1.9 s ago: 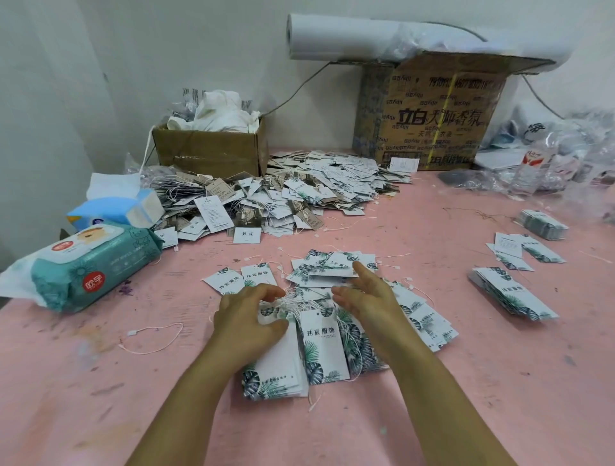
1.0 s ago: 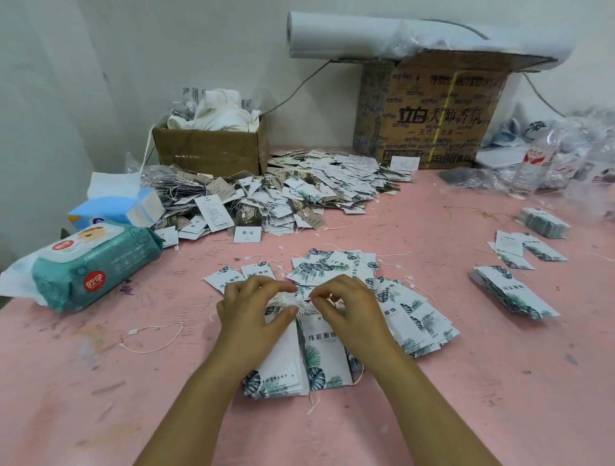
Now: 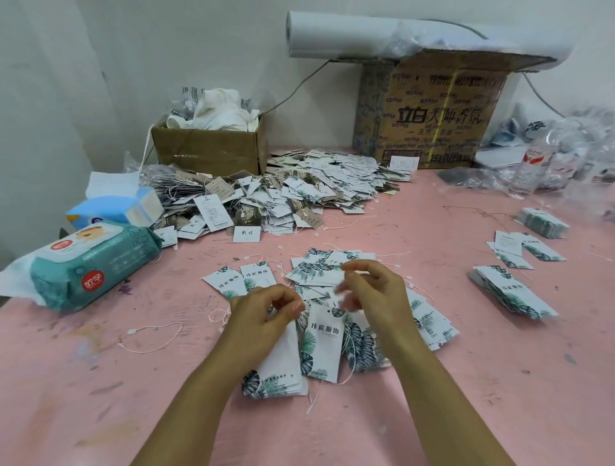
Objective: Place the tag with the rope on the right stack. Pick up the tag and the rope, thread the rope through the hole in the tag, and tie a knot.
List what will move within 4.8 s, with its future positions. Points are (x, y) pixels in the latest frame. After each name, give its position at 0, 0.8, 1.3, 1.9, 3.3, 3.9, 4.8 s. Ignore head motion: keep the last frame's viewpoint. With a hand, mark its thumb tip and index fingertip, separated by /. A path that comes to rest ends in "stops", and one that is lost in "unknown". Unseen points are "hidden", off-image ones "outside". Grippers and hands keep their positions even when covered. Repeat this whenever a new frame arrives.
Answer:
long leaf-print tag: (276, 356) (269, 350) (268, 337) (286, 313) (319, 328) (322, 330) (321, 335)
white leaf-print tag: hidden (353, 306) (353, 305) (336, 279) (326, 323) (327, 326) (325, 330)
thin white string: hidden hidden hidden hidden (318, 285) (316, 283) (304, 292)
left hand: (304, 302)/(305, 308) (271, 325)/(268, 293) (268, 319)/(260, 289) (277, 288)/(275, 273) (312, 304)/(317, 281) (308, 288)/(319, 278) (302, 294)/(308, 297)
right hand: (346, 273)/(339, 269) (370, 280)/(358, 274) (353, 303)/(372, 304) (339, 275)/(345, 301) (324, 285)/(321, 284) (320, 282)/(319, 283) (315, 287)/(304, 284)

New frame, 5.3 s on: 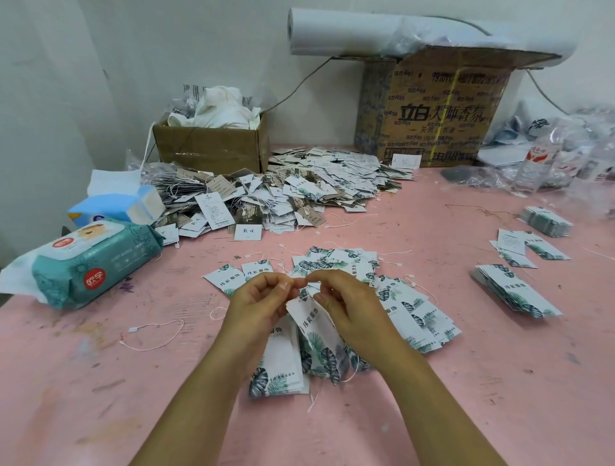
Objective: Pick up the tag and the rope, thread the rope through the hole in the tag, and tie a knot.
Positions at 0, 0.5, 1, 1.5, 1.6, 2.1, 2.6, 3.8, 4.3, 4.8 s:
left hand: (288, 283)/(295, 281) (304, 301)/(301, 279) (290, 295)/(297, 297) (285, 281)/(291, 288) (284, 281)/(290, 288) (306, 281)/(298, 278) (312, 307)/(299, 271) (310, 301)/(304, 280) (311, 294)/(308, 289) (306, 293)/(303, 290)
right hand: (315, 290)/(302, 274) (313, 295)/(300, 282) (321, 289)/(310, 282) (325, 286)/(318, 285) (324, 287)/(319, 286) (317, 291)/(314, 291) (318, 288)/(319, 288) (319, 284)/(316, 275) (318, 288)/(319, 286) (321, 282)/(321, 281)

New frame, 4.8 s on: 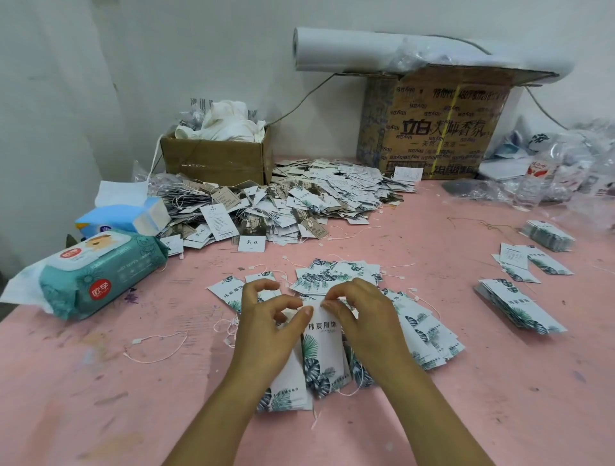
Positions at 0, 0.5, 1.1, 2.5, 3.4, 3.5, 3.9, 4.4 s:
long leaf-print tag: (325, 347) (321, 339) (326, 342) (327, 337) (319, 342) (318, 341) (318, 355) (313, 359)
white leaf-print tag: (328, 342) (326, 334) (330, 338) (330, 334) (322, 339) (322, 339) (323, 350) (320, 354)
thin white string: (315, 300) (321, 299) (323, 299) (316, 301) (308, 302) (308, 302) (302, 302) (309, 302)
left hand: (310, 307)/(307, 304) (311, 306)/(314, 299) (314, 306)/(323, 308) (312, 300)/(327, 292) (311, 301)/(320, 306) (308, 300)/(316, 306) (284, 287)/(297, 294) (270, 285)/(278, 290)
right hand: (325, 296)/(325, 295) (324, 302)/(330, 298) (329, 294)/(327, 294) (332, 290)/(329, 290) (315, 304)/(310, 303) (312, 302)/(307, 296) (314, 301)/(309, 300) (347, 285)/(340, 290)

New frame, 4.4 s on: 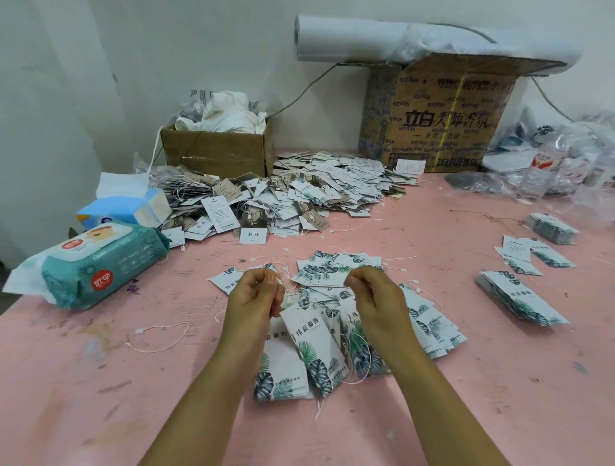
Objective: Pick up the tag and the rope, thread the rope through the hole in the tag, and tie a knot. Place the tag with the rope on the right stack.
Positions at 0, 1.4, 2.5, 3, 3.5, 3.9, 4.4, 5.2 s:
long leaf-print tag: (314, 349) (323, 350) (326, 353) (327, 352) (320, 333) (301, 311) (300, 308) (329, 280)
white leaf-print tag: (321, 344) (328, 345) (332, 348) (333, 347) (339, 328) (317, 302) (310, 301) (336, 276)
thin white string: (310, 293) (317, 291) (318, 309) (322, 303) (335, 287) hidden hidden hidden
left hand: (271, 276)/(279, 281) (310, 289)/(315, 288) (317, 306)/(319, 306) (330, 313)/(316, 291) (316, 308)/(308, 279) (287, 287)/(278, 269) (282, 283)/(276, 272) (298, 312)/(298, 292)
right hand: (348, 276)/(341, 281) (327, 288)/(322, 280) (317, 302)/(316, 302) (327, 289)/(324, 291) (344, 283)/(345, 276) (327, 304)/(322, 292) (329, 318)/(317, 308) (361, 288)/(352, 274)

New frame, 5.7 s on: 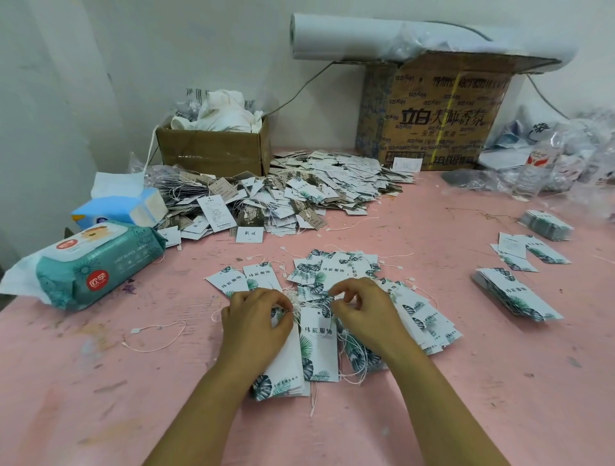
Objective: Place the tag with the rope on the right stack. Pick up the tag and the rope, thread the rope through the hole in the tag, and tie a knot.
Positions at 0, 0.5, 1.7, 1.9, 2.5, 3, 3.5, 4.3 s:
left hand: (291, 305)/(293, 304) (295, 306)/(297, 304) (313, 312)/(314, 294) (311, 309)/(312, 308) (305, 296)/(311, 292) (301, 304)/(307, 303) (312, 308)/(319, 303) (284, 309)/(280, 290)
right hand: (332, 297)/(325, 290) (320, 313)/(321, 286) (331, 280)/(326, 284) (333, 276)/(328, 280) (344, 281)/(337, 283) (357, 278)/(355, 269) (339, 304)/(326, 258) (360, 293)/(352, 289)

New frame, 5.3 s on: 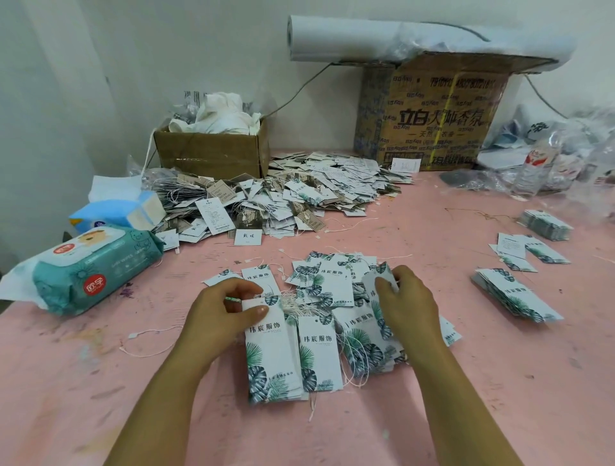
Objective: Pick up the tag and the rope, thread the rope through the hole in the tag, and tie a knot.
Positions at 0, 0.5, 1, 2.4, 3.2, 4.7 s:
long leaf-print tag: (269, 343) (281, 331) (295, 338) (291, 348) (298, 347) (300, 347)
white leaf-print tag: (382, 300) (323, 312) (312, 318) (316, 328) stops
left hand: (266, 310)/(264, 294) (281, 288)/(273, 274) (297, 296)/(286, 280) (305, 305)/(295, 286) (308, 308)/(298, 289) (312, 304)/(302, 285)
right hand: (382, 275)/(387, 283) (324, 281)/(329, 305) (319, 281)/(314, 303) (327, 289)/(317, 282) (317, 292)/(312, 287) (318, 288)/(315, 287)

